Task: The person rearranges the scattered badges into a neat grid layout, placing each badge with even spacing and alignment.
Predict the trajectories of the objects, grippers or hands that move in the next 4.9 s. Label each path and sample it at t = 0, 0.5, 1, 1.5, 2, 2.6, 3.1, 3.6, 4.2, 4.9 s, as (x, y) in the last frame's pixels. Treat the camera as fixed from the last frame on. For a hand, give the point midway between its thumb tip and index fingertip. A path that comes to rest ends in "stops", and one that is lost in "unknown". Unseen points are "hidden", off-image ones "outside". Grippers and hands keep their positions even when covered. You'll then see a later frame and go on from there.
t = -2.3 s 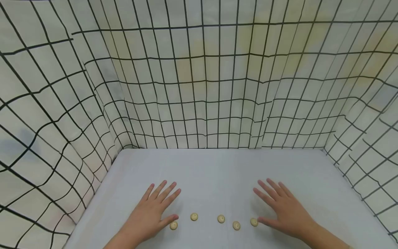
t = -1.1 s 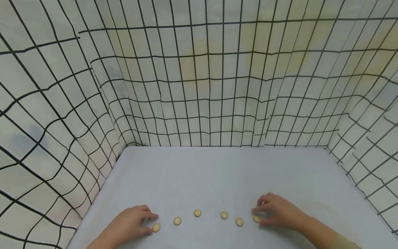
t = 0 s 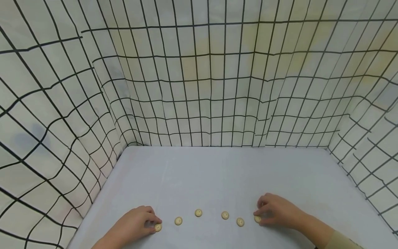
round cream badge: (257, 219) (255, 211) (246, 198) (229, 184) (222, 172) stops
right hand: (248, 218) (245, 212) (236, 199) (221, 184) (214, 173) (213, 170) (216, 175) (222, 198) (231, 221) (231, 219)

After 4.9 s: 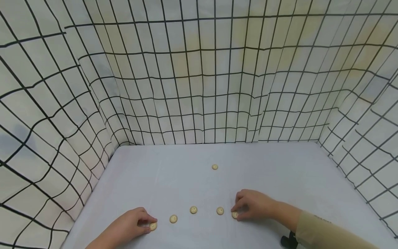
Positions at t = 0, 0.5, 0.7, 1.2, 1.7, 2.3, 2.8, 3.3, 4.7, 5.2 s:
round cream badge: (235, 214) (237, 190) (236, 181) (231, 166) stops
round cream badge: (220, 210) (220, 210) (220, 210) (220, 210) (220, 210) (220, 210) (220, 210) (220, 210) (220, 211) (224, 202)
right hand: (226, 214) (228, 191) (227, 182) (222, 166) (222, 165) (222, 164) (223, 168) (217, 188) (211, 210) (216, 203)

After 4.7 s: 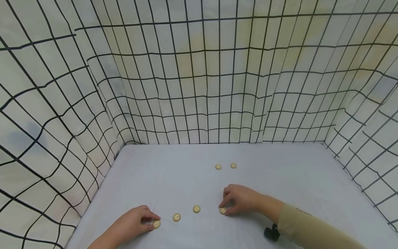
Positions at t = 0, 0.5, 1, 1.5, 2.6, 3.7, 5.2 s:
round cream badge: (223, 210) (227, 202) (240, 187) (249, 172) (249, 165) hidden (249, 165)
right hand: (215, 210) (219, 202) (231, 188) (241, 172) (241, 165) (226, 176) (189, 209)

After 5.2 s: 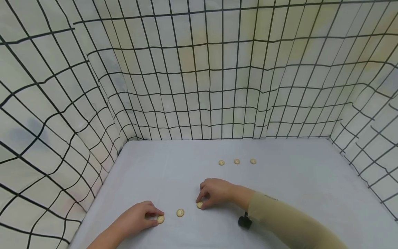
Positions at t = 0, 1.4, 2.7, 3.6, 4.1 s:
round cream badge: (200, 205) (242, 178) (256, 170) stops
right hand: (192, 205) (233, 178) (247, 170) (213, 180) (186, 198)

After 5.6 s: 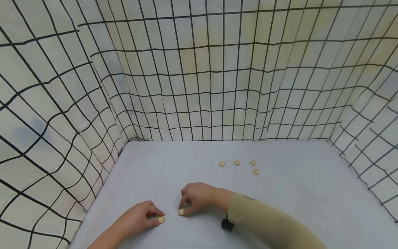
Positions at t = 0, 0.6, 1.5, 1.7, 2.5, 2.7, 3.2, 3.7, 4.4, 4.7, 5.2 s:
round cream badge: (182, 211) (204, 193) (240, 171) stops
round cream badge: (161, 219) (161, 219) (161, 219) (161, 219) (162, 219) (161, 219) (161, 219) (161, 219) (162, 219) (165, 214) (185, 196)
left hand: (155, 219) (156, 219) (156, 219) (156, 219) (156, 219) (156, 220) (156, 220) (156, 220) (157, 220) (161, 214) (179, 195)
right hand: (175, 211) (197, 193) (232, 172) (231, 172) (235, 168) (242, 166) (247, 170) stops

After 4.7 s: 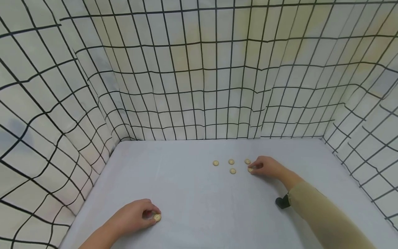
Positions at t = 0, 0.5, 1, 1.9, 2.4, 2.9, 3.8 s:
round cream badge: (157, 217) (178, 197) (205, 178) (216, 172) stops
left hand: (153, 217) (172, 196) (198, 178) (208, 172) (208, 171) (208, 171) (202, 163)

